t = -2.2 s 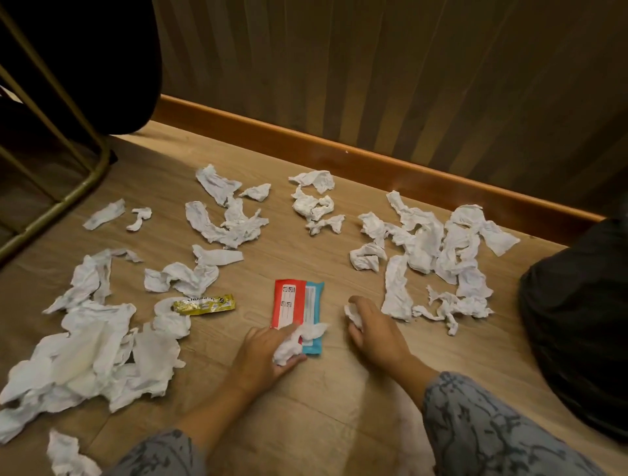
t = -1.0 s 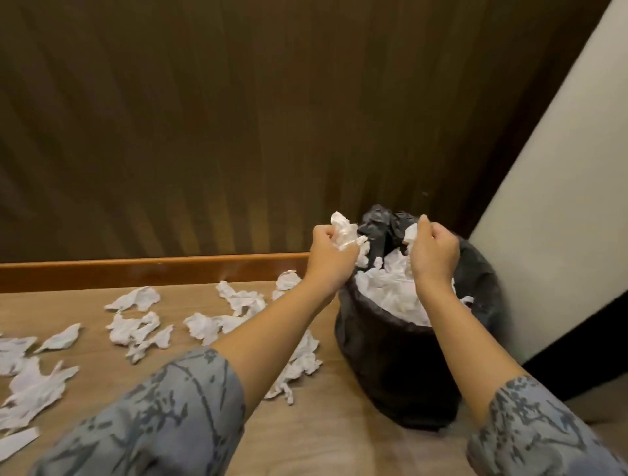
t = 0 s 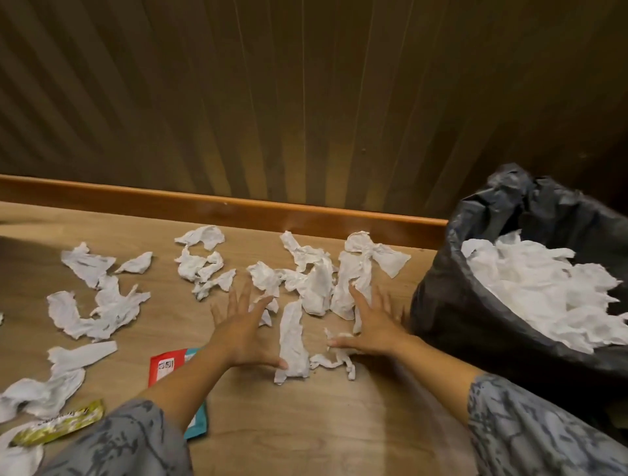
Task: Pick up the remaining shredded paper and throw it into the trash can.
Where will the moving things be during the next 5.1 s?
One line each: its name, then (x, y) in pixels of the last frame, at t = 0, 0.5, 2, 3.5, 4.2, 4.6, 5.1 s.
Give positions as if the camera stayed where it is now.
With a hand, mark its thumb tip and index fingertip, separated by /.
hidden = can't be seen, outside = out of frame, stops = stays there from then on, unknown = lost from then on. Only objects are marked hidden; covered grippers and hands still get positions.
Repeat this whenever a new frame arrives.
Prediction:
bunch of white paper scraps: (299, 285) (307, 281) (245, 312) (516, 230) hidden hidden hidden
bunch of white paper scraps: (350, 290) (351, 296) (309, 310) (528, 265) hidden hidden hidden
left hand: (291, 364)/(273, 291) (319, 318)/(307, 278) (254, 314)/(246, 317) (501, 245)/(493, 211) outside outside outside
right hand: (328, 342)/(349, 285) (348, 325)/(357, 329) (317, 317)/(318, 313) (546, 223)/(553, 199) (19, 392)/(23, 390) outside outside

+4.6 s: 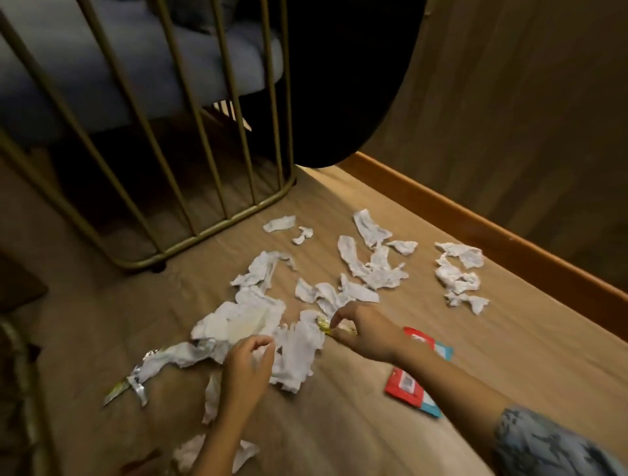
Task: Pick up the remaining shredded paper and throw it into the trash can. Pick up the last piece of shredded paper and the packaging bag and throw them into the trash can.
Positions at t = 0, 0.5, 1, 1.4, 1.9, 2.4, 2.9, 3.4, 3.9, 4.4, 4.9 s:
paper scraps with foil wrapper: (157, 365) (157, 365) (157, 365) (157, 365) (157, 365) (148, 360) (149, 385) (171, 378) (244, 387) (221, 353) (383, 171)
large bunch of white paper scraps: (260, 329) (260, 329) (274, 348) (284, 347) (286, 350) (264, 349) (269, 383) (324, 357) (294, 352) (292, 357) (418, 210)
yellow snack wrapper: (328, 326) (328, 326) (328, 326) hidden hidden hidden hidden (346, 361) hidden hidden hidden
left hand: (276, 343)/(274, 344) (205, 465)/(146, 467) (161, 439)/(168, 408) (207, 375)/(208, 396) (216, 442)/(203, 466) (127, 336)/(104, 331) (171, 400)/(165, 383) (155, 387)/(144, 375) (260, 396)/(245, 384) (230, 358)/(233, 349) (404, 183)/(400, 168)
right hand: (334, 332)/(332, 328) (244, 387)/(273, 335) (293, 399)/(294, 382) (304, 337)/(322, 322) (316, 398)/(319, 384) (274, 335)/(260, 318) (253, 424)/(258, 394) (320, 376)/(324, 353) (263, 386)/(280, 360) (284, 362)/(288, 350) (445, 214)/(454, 201)

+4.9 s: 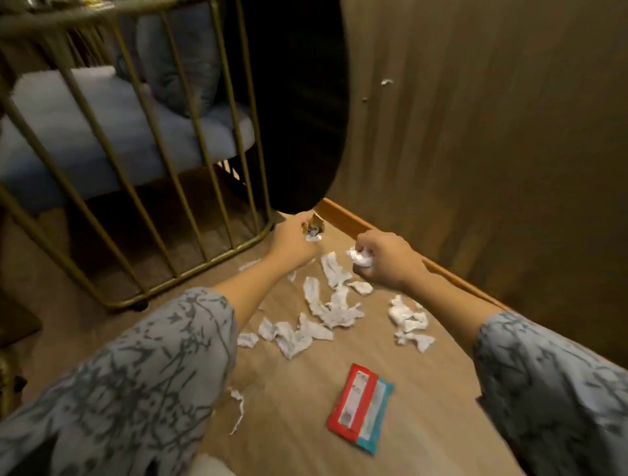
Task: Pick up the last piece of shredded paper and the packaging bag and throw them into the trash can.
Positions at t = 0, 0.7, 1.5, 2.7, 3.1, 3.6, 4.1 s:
red and blue packaging bag: (361, 407) hidden hidden (362, 407) (308, 348) (315, 321) (314, 326)
paper scraps with foil wrapper: (313, 229) outside outside hidden hidden hidden hidden
large bunch of white paper scraps: (359, 257) outside outside hidden hidden hidden hidden
curved white paper strip: (247, 340) (247, 340) (247, 340) (247, 340) (247, 340) (246, 330) (228, 386)
crumpled white paper piece: (292, 335) (292, 335) (292, 335) (292, 335) (292, 335) (281, 341) (283, 351)
left hand: (320, 241)/(319, 229) outside outside (244, 418)/(257, 393) (224, 360)/(240, 345) (251, 337)/(248, 320) (226, 412)/(228, 382)
right hand: (351, 266)/(356, 257) outside outside (318, 428)/(351, 383) (287, 361)/(308, 322) (265, 338)/(287, 322) (292, 353)/(285, 329)

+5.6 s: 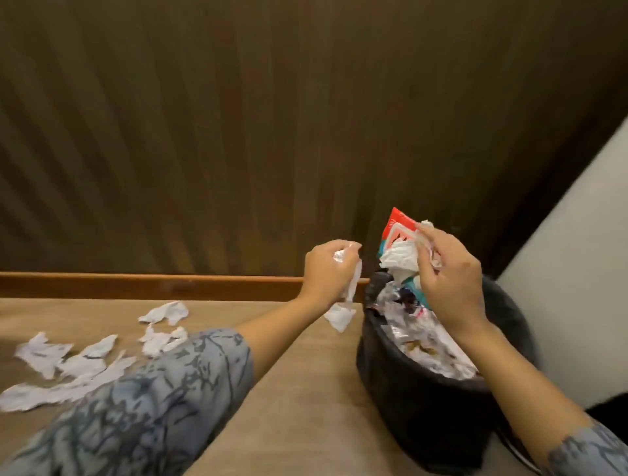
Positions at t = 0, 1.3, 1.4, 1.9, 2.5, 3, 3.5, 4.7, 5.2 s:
red and blue packaging bag: (402, 240) hidden hidden hidden hidden hidden hidden (447, 306) (447, 306)
bunch of white paper strips: (69, 371) (69, 371) (69, 371) (69, 371) (70, 361) (75, 373) (93, 356) (208, 299) (276, 267)
bunch of white paper scraps: (163, 332) (163, 332) (163, 332) (119, 362) (166, 314) (146, 365) (188, 351) (330, 310) (319, 287)
long twisted white paper piece: (339, 316) (339, 316) (339, 316) (339, 316) (339, 316) (339, 316) (339, 316) (322, 308) (303, 307)
left hand: (356, 245)/(362, 250) (55, 350)/(61, 346) (8, 388)/(11, 379) outside (32, 378)/(50, 347) (74, 389)/(49, 383) (72, 363)/(89, 340) (216, 307)/(216, 301) (288, 262)/(289, 267)
right hand: (415, 245)/(418, 225) (136, 320)/(145, 322) (129, 343)/(151, 326) (64, 390)/(119, 353) (160, 312)/(163, 301) (125, 378)/(139, 368) (176, 360)/(185, 338) (309, 306)/(332, 311) (303, 286)/(306, 288)

